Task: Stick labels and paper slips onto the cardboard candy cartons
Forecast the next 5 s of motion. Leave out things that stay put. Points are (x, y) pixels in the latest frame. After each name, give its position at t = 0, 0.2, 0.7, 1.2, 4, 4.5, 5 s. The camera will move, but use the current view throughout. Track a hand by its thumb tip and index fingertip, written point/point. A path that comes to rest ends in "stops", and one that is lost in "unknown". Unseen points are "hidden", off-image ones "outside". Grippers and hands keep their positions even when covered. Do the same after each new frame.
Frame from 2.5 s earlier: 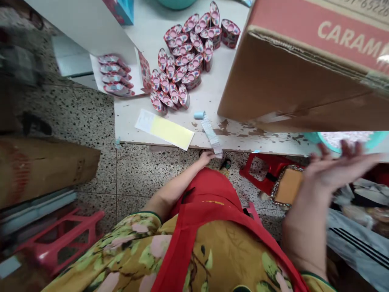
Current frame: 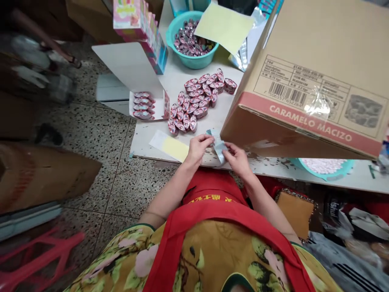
Caramelo Macizo cardboard carton: (316, 85) (316, 85) (316, 85) (316, 85) (363, 68) (275, 91) (270, 127)
light blue label strip: (217, 144) (213, 136) (216, 142) stops
small white label: hidden hidden (237, 137) (287, 104) hidden hidden hidden
left hand: (213, 137)/(212, 138) (201, 132)/(201, 133) (232, 153)/(235, 143) (271, 92)/(264, 104) (234, 72)/(239, 72) (203, 84)/(207, 82) (171, 114)/(173, 111)
right hand: (222, 149)/(219, 142) (226, 152)/(226, 146) (244, 142)/(237, 140) (316, 118)/(307, 103) unknown

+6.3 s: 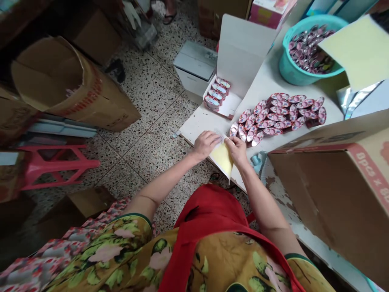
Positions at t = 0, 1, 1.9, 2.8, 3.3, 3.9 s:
yellow backing sheet strip: (222, 157) (206, 132) (215, 146) stops
white printed paper slip: (219, 138) (183, 126) (320, 197) outside outside outside
left hand: (220, 139)/(221, 137) (176, 131)/(179, 128) (310, 165)/(298, 155) outside outside outside
right hand: (225, 139)/(226, 143) (218, 132)/(215, 132) (328, 187)/(312, 191) outside outside outside

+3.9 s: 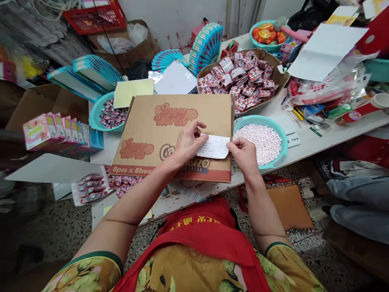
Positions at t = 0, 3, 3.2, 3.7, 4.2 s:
light blue label strip: (184, 191) (184, 191) (178, 186) (157, 197) (137, 200)
left hand: (206, 138)/(205, 129) (173, 201)/(167, 204) (189, 196)/(186, 198) (152, 194)/(153, 194) (136, 208)/(139, 206)

